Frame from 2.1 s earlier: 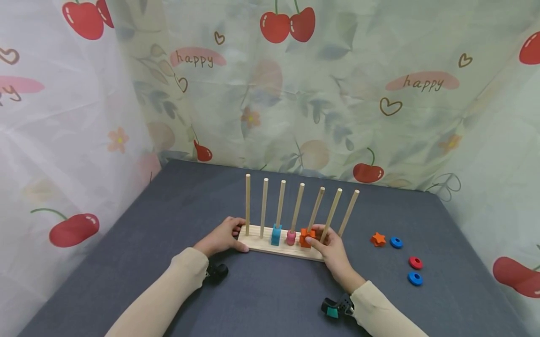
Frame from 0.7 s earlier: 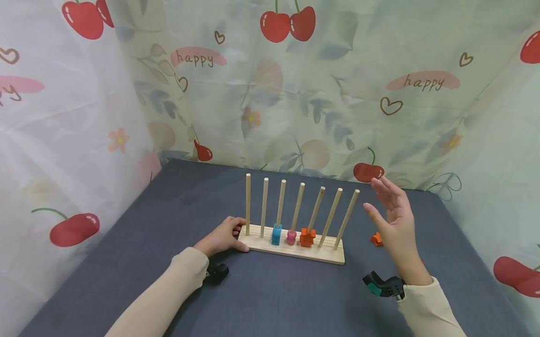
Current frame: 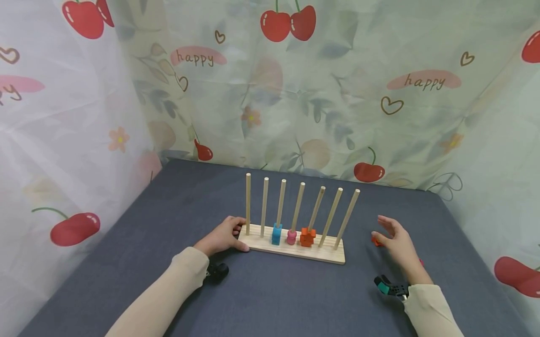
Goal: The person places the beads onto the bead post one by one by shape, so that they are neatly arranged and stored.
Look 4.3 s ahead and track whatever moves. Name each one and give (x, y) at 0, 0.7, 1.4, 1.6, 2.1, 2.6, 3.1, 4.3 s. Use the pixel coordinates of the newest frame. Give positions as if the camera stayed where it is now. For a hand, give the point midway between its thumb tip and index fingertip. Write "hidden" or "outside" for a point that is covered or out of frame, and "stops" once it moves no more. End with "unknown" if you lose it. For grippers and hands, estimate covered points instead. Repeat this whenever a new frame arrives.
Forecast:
orange star bead: (376, 242) (380, 239) (366, 227) (372, 221) (376, 197) (353, 188) (332, 179) (317, 206)
right hand: (371, 221) (368, 233) (361, 217) (359, 215) (369, 193) (350, 185) (328, 177) (316, 203)

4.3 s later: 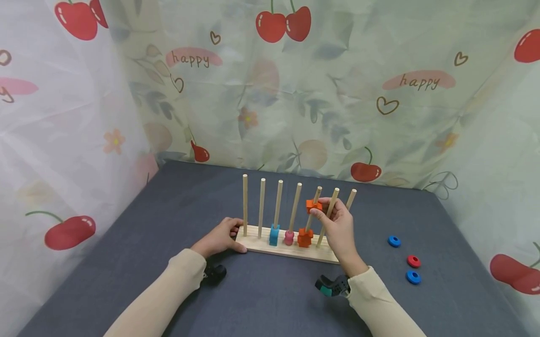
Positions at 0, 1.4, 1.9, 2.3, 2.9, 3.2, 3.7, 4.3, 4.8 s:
orange star bead: (314, 206) (308, 226) stops
blue round bead: (413, 277) (413, 277) (413, 277) (413, 277) (413, 277) (413, 277) (413, 277) (412, 277) (394, 248)
right hand: (313, 204) (306, 223) (317, 204) (339, 187) (387, 215) (402, 231) (403, 256) (397, 270) (381, 242)

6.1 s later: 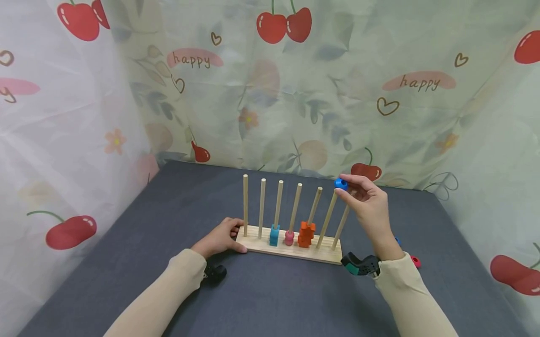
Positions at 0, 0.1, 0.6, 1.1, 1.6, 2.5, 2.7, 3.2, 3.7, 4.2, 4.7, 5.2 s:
blue round bead: (341, 184) (340, 185) (335, 199) (324, 229) (320, 243) stops
red round bead: (416, 262) (416, 262) (416, 262) (416, 262) (416, 262) (416, 262) (416, 262) (416, 262) (416, 262) (413, 261) (401, 240) (377, 198)
right hand: (337, 182) (336, 183) (328, 197) (318, 228) (315, 240) (314, 242) (318, 238) (360, 227) (403, 239) (404, 256) (390, 236) (369, 195)

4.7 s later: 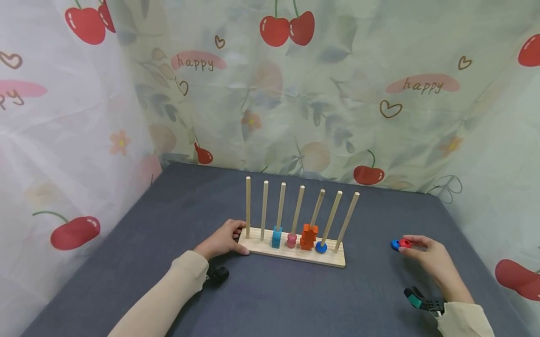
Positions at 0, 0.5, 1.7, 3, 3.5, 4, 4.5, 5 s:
red round bead: (404, 243) (380, 201) (340, 190) (322, 243) stops
right hand: (393, 239) (371, 198) (334, 187) (320, 241) (320, 241) (332, 233) (376, 226) (390, 237)

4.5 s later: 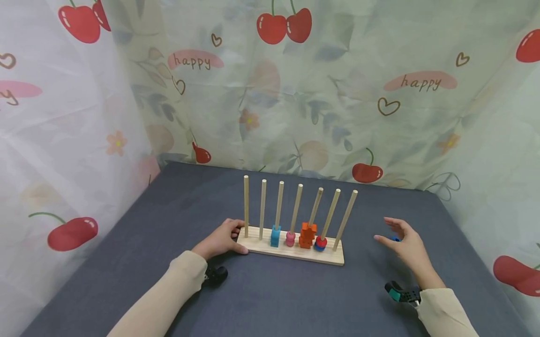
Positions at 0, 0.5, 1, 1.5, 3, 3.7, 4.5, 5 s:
blue round bead: (395, 241) (395, 242) (394, 241) (378, 210) (338, 191) (325, 227) (322, 237) (322, 237)
right hand: (374, 224) (389, 235) (386, 237) (369, 204) (332, 189) (321, 226) (318, 235) (318, 234)

